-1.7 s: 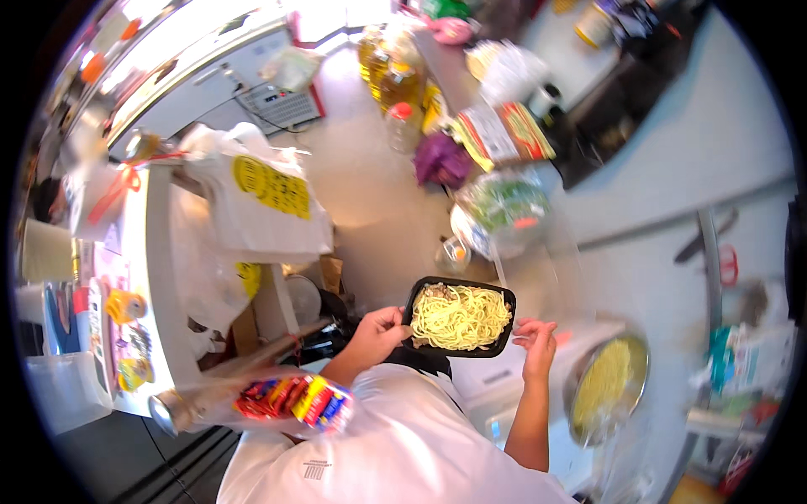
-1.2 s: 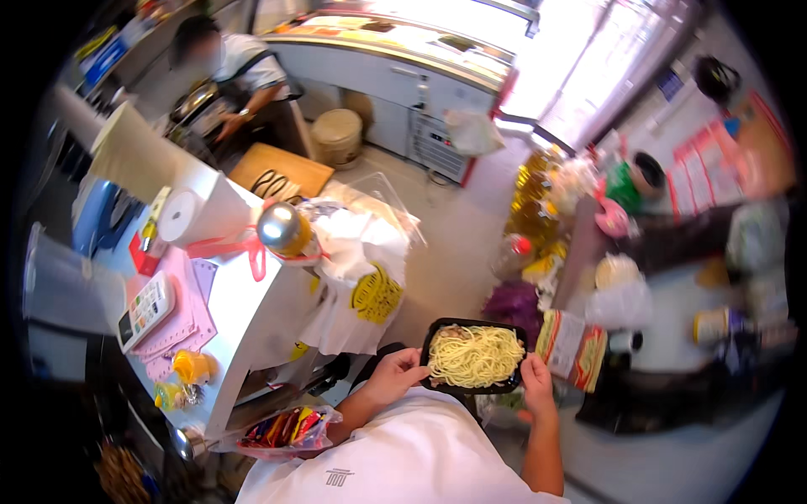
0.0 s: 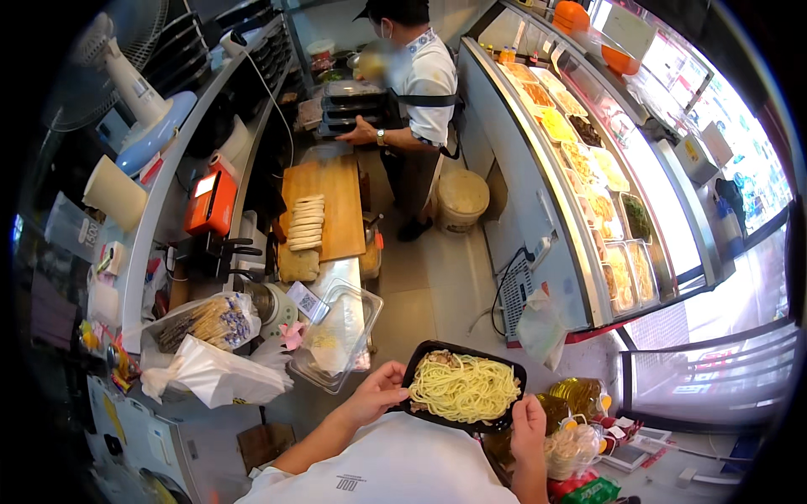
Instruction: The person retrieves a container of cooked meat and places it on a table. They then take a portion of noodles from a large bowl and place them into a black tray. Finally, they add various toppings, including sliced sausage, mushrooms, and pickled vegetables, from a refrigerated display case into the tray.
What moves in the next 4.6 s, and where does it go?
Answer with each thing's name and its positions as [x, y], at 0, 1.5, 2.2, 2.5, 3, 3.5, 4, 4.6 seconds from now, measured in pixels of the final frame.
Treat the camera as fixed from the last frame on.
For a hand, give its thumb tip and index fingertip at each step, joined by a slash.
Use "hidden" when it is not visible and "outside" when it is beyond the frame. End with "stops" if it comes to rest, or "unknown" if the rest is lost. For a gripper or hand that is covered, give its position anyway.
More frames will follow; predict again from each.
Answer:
black tray of noodles: [464, 387] [555, 265] [558, 273] [557, 269] [528, 274] [482, 241] [443, 175] [400, 137]
left hand: [405, 393]/[407, 380] [519, 289]/[516, 261] [549, 311]/[538, 287] [552, 306]/[537, 282] [524, 317]/[510, 296] [480, 279]/[468, 263] [425, 195]/[423, 186] [386, 148]/[387, 148]
right hand: [516, 402]/[514, 412] [589, 272]/[599, 266] [584, 257]/[595, 256] [582, 260]/[593, 258] [585, 262]/[595, 259] [588, 263]/[597, 259] [606, 262]/[609, 264] [529, 151]/[535, 148]

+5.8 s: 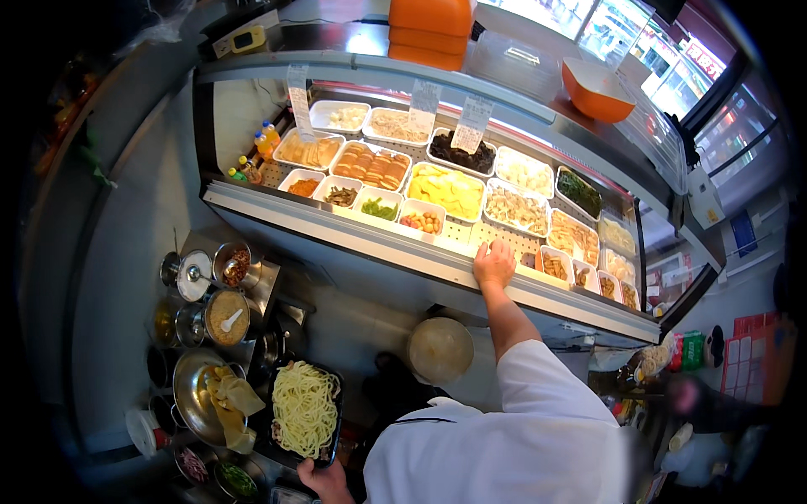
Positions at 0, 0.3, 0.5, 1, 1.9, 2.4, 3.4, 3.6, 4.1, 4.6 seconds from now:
black tray of noodles: [304, 411] [327, 395] [325, 391] [296, 353] [285, 342] [280, 353] [279, 365] [280, 362] [278, 360] [291, 363]
long paper order receipt: [472, 125] [472, 125] [472, 125] [470, 139] [466, 147] [466, 147] [467, 148] [467, 147] [466, 148] [476, 123]
left hand: [307, 462]/[297, 430] [315, 449]/[309, 416] [311, 441]/[304, 407] [289, 406]/[285, 375] [277, 395]/[273, 361] [277, 406]/[270, 373] [277, 417]/[272, 385] [277, 415]/[273, 382] [274, 412]/[270, 379] [281, 413]/[278, 382]
right hand: [485, 246]/[492, 249] [483, 243]/[494, 239] [474, 199]/[491, 178] [459, 172]/[462, 157] [453, 184]/[457, 170] [450, 185]/[456, 169] [450, 184]/[457, 167] [451, 184]/[458, 167] [449, 184]/[456, 167] [463, 248]/[477, 236]

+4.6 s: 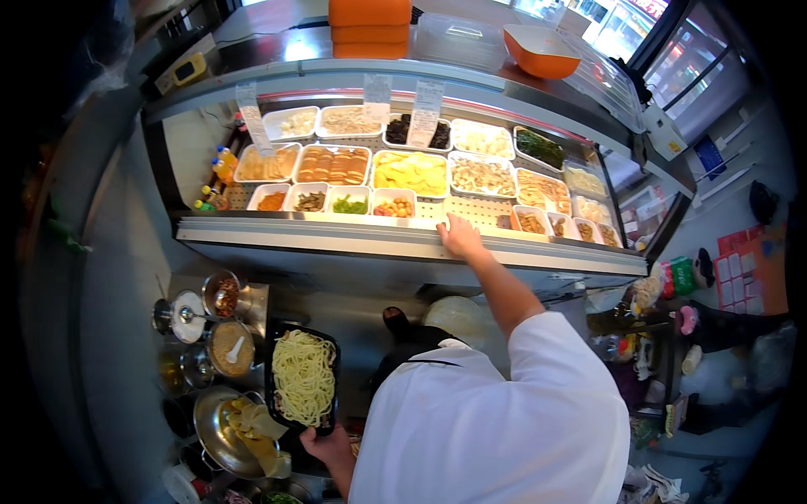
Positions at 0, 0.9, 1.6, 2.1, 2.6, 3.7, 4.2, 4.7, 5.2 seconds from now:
black tray of noodles: [304, 378] [356, 295] [363, 322] [320, 328] [326, 331] [349, 295] [362, 295] [374, 268] [381, 263]
bunch of pink sausage slices: hidden hidden hidden hidden hidden [407, 205] [413, 210] [400, 194] [379, 236]
left hand: [308, 429]/[297, 400] [349, 342]/[342, 313] [365, 367]/[353, 342] [323, 378]/[310, 355] [334, 374]/[319, 355] [354, 340]/[342, 320] [366, 337]/[354, 320] [375, 310]/[359, 295] [383, 303]/[364, 288]
right hand: [440, 227]/[451, 212] [442, 243]/[446, 230] [402, 226]/[400, 226] [404, 224]/[407, 218] [402, 229]/[403, 221] [410, 202]/[404, 198] [412, 206]/[406, 205] [407, 194]/[391, 186] [393, 248]/[374, 229]

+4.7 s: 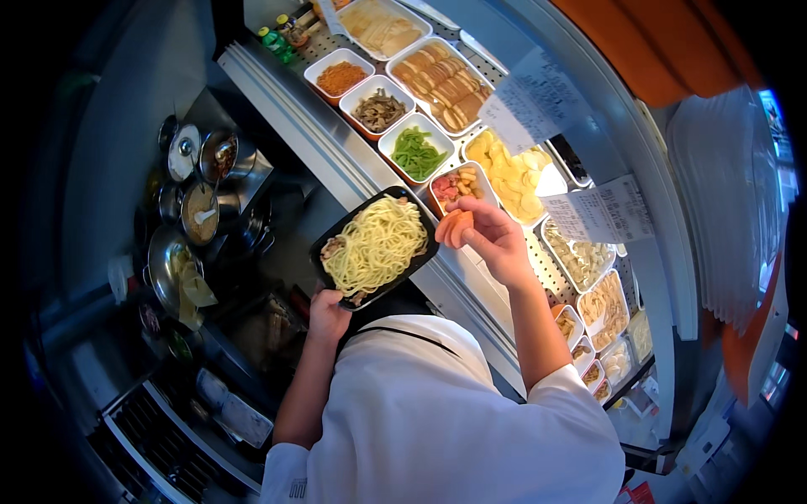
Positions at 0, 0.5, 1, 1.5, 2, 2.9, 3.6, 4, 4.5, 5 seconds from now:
black tray of noodles: [376, 247] [385, 250] [374, 256] [375, 260] [376, 258] [381, 256] [393, 255] stops
bunch of pink sausage slices: [454, 228] [379, 261] [366, 275] [367, 279] [367, 278] [374, 276] [390, 271] [378, 274] stops
round pink sausage slice: hidden hidden hidden hidden hidden hidden [435, 234] [418, 251] stops
right hand: [461, 235]/[455, 207] [383, 284]/[378, 252] [462, 199]/[467, 192] [455, 200]/[463, 190] [457, 206]/[462, 196] [470, 207]/[474, 197] [446, 232]/[443, 219] [467, 208]/[475, 195] [495, 225]/[500, 223] [491, 223]/[496, 222]

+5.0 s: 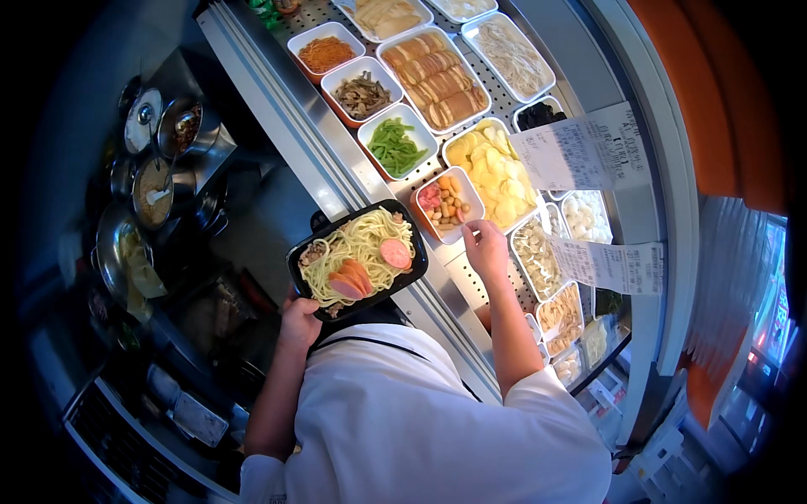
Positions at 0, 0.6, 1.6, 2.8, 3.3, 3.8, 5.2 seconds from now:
black tray of noodles: [357, 260] [355, 198] [433, 26] hidden [407, 9] [422, 17] [395, 61]
bunch of pink sausage slices: [351, 280] [351, 229] hidden hidden hidden hidden [408, 75]
round pink sausage slice: [396, 253] [407, 196] hidden hidden hidden hidden [440, 40]
handful of pale enoki mushrooms: hidden hidden hidden hidden [408, 2] [426, 10] [376, 62]
left hand: [312, 306]/[313, 265] [297, 253]/[303, 207] [409, 51]/[419, 47] [403, 41]/[413, 39] [388, 31]/[386, 23] [401, 42]/[402, 35] [363, 90]/[368, 72]
right hand: [465, 230]/[470, 229] [490, 111]/[502, 109] [525, 45]/[535, 34] [538, 56]/[549, 46] [509, 56]/[515, 48] [515, 41]/[522, 34] [507, 57]/[515, 57]

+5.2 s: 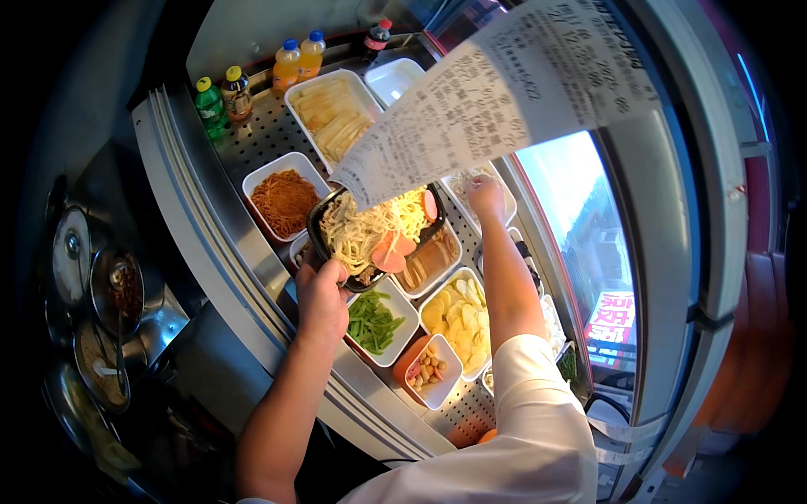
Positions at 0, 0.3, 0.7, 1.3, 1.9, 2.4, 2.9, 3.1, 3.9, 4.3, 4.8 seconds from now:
black tray of noodles: [376, 231] [384, 232] [387, 234] [363, 309] [331, 422] [347, 436] [348, 438] [347, 435] [361, 432] stops
bunch of pink sausage slices: [392, 251] [399, 256] [401, 257] [378, 349] [339, 457] [354, 465] [355, 467] [354, 466] [365, 461] stops
round pink sausage slice: [430, 204] [435, 211] [438, 216] [431, 289] [380, 407] [395, 422] [393, 423] [394, 424] [411, 423] stops
handful of pale enoki mushrooms: [353, 231] [360, 230] [363, 235] [331, 314] [303, 431] [319, 449] [321, 449] [320, 445] [334, 441] stops
handful of pale enoki mushrooms: [474, 184] [462, 196] [440, 220] [378, 284] [341, 416] [350, 429] [353, 432] [351, 431] [369, 426] [355, 429] [356, 432]
yellow potato slices: hidden hidden hidden hidden hidden hidden [467, 331] [468, 345] [459, 438] [391, 425] [394, 429]
left hand: [341, 271]/[342, 241] [345, 274]/[343, 235] [351, 271]/[348, 235] [320, 373]/[317, 335] [293, 476]/[291, 452] [311, 487]/[313, 461] [315, 484]/[314, 459] [312, 482]/[311, 457] [321, 475]/[321, 448] [321, 476]/[319, 447] [321, 481]/[321, 454]
right hand: [469, 185]/[475, 182] [455, 173]/[461, 170] [505, 158]/[506, 156] [436, 325]/[448, 323] [471, 368]/[479, 360] [455, 337]/[476, 324] [459, 338]/[468, 332] [468, 339]/[470, 334] [471, 438]/[467, 428] [466, 366]/[477, 354] [463, 332]/[475, 314]

